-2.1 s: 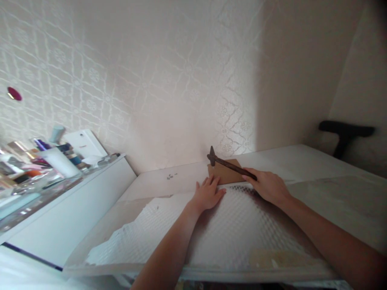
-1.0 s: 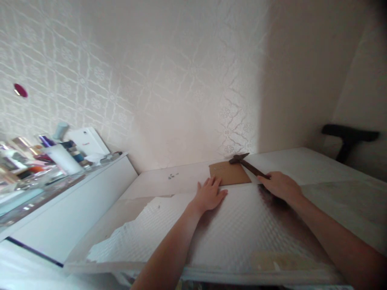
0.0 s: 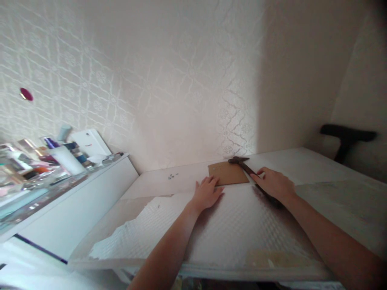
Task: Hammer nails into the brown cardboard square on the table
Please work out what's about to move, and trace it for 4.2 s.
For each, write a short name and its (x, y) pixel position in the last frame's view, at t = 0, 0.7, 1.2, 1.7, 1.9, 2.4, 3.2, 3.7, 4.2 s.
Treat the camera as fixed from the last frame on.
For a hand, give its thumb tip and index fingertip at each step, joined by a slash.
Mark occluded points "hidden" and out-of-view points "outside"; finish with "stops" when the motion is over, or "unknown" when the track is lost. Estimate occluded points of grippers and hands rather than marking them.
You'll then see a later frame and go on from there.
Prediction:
small metal nail: hidden hidden hidden (176, 175) (188, 169) (213, 163) (216, 168) stops
left hand: (223, 187)/(219, 179) (169, 175)/(171, 174) (169, 180)/(170, 180) (175, 176)/(175, 177) (186, 170)/(186, 169) (212, 163)/(212, 161) (215, 168)/(216, 167) stops

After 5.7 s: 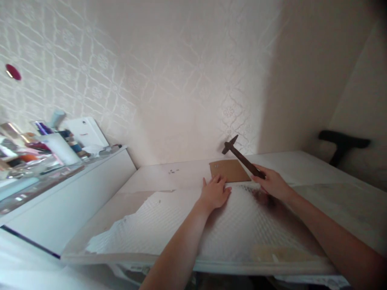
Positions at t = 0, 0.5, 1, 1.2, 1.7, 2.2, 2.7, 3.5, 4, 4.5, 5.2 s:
dark hammer: (243, 160) (234, 166) stops

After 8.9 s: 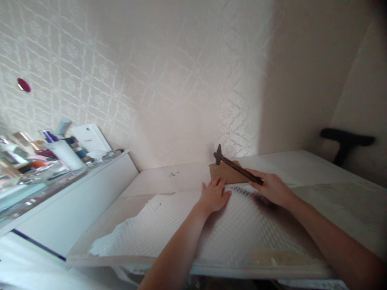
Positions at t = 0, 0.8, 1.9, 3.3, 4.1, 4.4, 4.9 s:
dark hammer: (236, 168) (234, 169) (232, 170) (231, 169) (230, 170) stops

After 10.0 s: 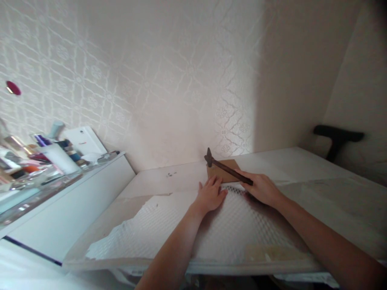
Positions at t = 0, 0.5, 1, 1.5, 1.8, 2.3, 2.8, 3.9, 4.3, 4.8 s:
dark hammer: (227, 169) (227, 170) (227, 168) (227, 169) (228, 165) (232, 168) (241, 163) (247, 175) stops
right hand: (243, 183)/(235, 169) (245, 183)/(235, 171) (245, 182)/(235, 170) (244, 182)/(235, 169) (244, 181)/(237, 168) (246, 180)/(239, 168) (250, 178)/(248, 169) (254, 173)/(257, 174) stops

